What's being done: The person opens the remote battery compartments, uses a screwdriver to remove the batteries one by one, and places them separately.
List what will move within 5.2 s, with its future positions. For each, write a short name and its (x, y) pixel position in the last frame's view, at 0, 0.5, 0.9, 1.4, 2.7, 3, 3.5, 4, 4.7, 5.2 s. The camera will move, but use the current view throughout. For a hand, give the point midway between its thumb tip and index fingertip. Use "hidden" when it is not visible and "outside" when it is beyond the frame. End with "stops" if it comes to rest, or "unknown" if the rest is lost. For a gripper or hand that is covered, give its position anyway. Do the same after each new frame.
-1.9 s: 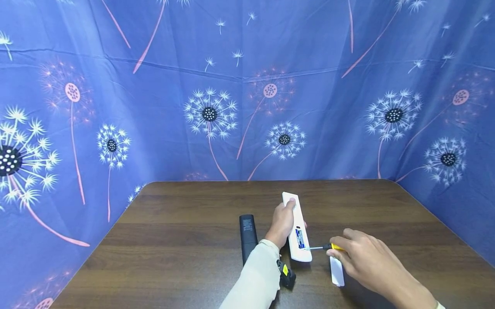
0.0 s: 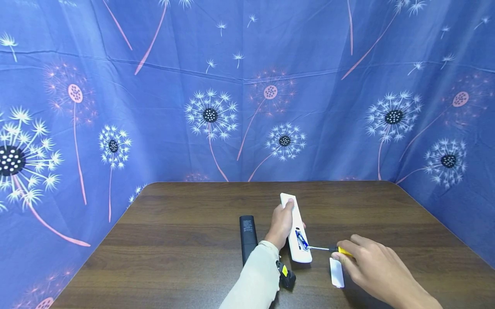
blue battery: (304, 241) (303, 242) (304, 245) (305, 247) (306, 250) (308, 251) (308, 254) (310, 255) (333, 269) (333, 269)
left hand: (298, 206) (298, 206) (302, 207) (305, 208) (306, 208) (308, 208) (309, 209) (311, 209) (308, 208) (306, 207)

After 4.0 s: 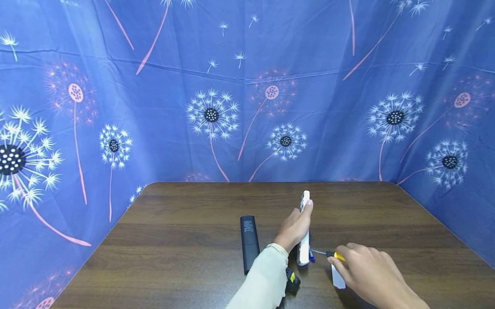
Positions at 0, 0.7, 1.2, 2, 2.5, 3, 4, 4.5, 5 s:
yellow-handled screwdriver: (338, 256) (340, 255) (339, 254) (337, 252) (336, 249) (336, 245) (333, 243) (328, 241) (327, 242)
blue battery: (312, 256) (334, 270) stops
blue battery: hidden hidden (305, 237) (301, 240) (301, 241) (300, 241) (298, 240) stops
right hand: (341, 266) (341, 264) (339, 263) (337, 259) (334, 255) (334, 249) (330, 245) (326, 243) (324, 245)

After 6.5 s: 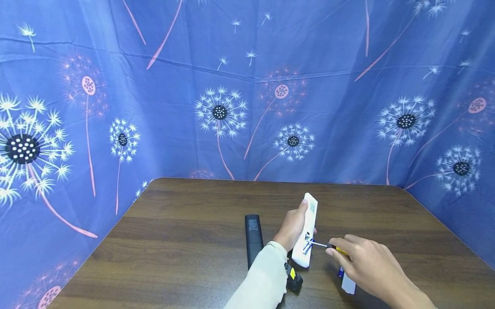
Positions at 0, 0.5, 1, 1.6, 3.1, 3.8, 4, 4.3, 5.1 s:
yellow-handled screwdriver: (339, 250) (338, 252) (341, 250) (343, 252) (364, 243) (374, 242) (375, 245) (376, 247) (383, 263)
blue battery: (308, 245) (340, 291) stops
right hand: (334, 252) (333, 256) (335, 253) (338, 254) (358, 243) (369, 242) (371, 243) (375, 247) (381, 259)

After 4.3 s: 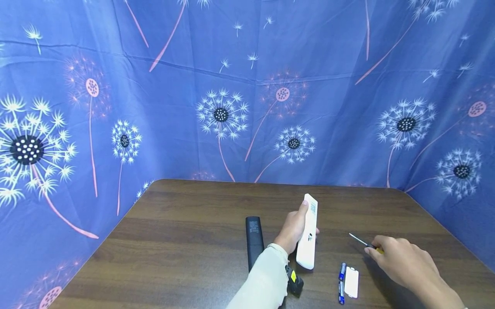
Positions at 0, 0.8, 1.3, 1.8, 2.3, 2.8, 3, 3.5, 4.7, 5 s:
white remote control: (309, 232) (313, 231) (313, 233) (310, 235) (310, 235) (309, 237) (311, 240) (311, 241) (310, 245) (309, 246)
yellow-handled screwdriver: (377, 250) (386, 266) (389, 268) (387, 270) (386, 271) (386, 279) stops
left hand: (316, 209) (315, 208) (315, 209) (314, 212) (314, 212) (314, 214) (315, 216) (314, 218) (308, 229) (305, 229)
right hand: (376, 250) (381, 262) (385, 263) (385, 264) (382, 256) (371, 246) (366, 245) (359, 247) (354, 252) (352, 254)

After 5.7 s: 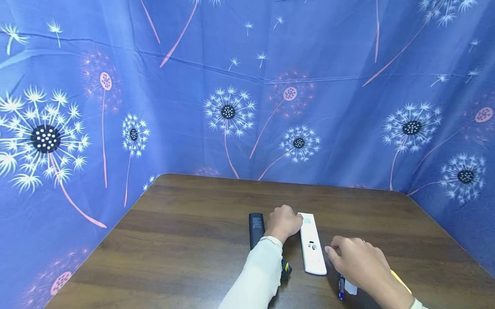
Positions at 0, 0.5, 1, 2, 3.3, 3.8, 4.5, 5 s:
black remote control: (256, 235) (256, 235) (256, 235) (258, 241) (261, 229) (261, 219) (269, 208) (269, 205)
left hand: (303, 224) (291, 220) (277, 212) (262, 213) (268, 218) (270, 213) (269, 193) (266, 186)
right hand: (335, 254) (322, 254) (302, 249) (281, 245) (274, 229) (270, 229) (274, 219) (270, 218)

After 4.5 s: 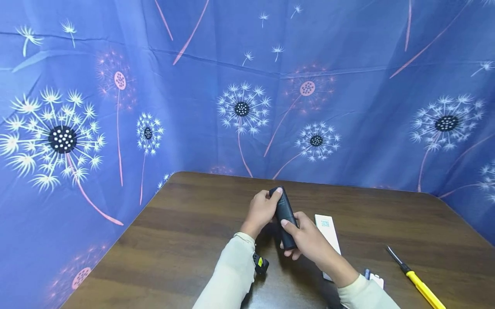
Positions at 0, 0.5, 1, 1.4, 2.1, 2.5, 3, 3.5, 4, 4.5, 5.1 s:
left hand: (284, 194) (281, 187) (278, 186) (282, 187) (277, 190) (275, 190) (280, 186) (278, 186) (273, 185) (274, 185) (276, 191)

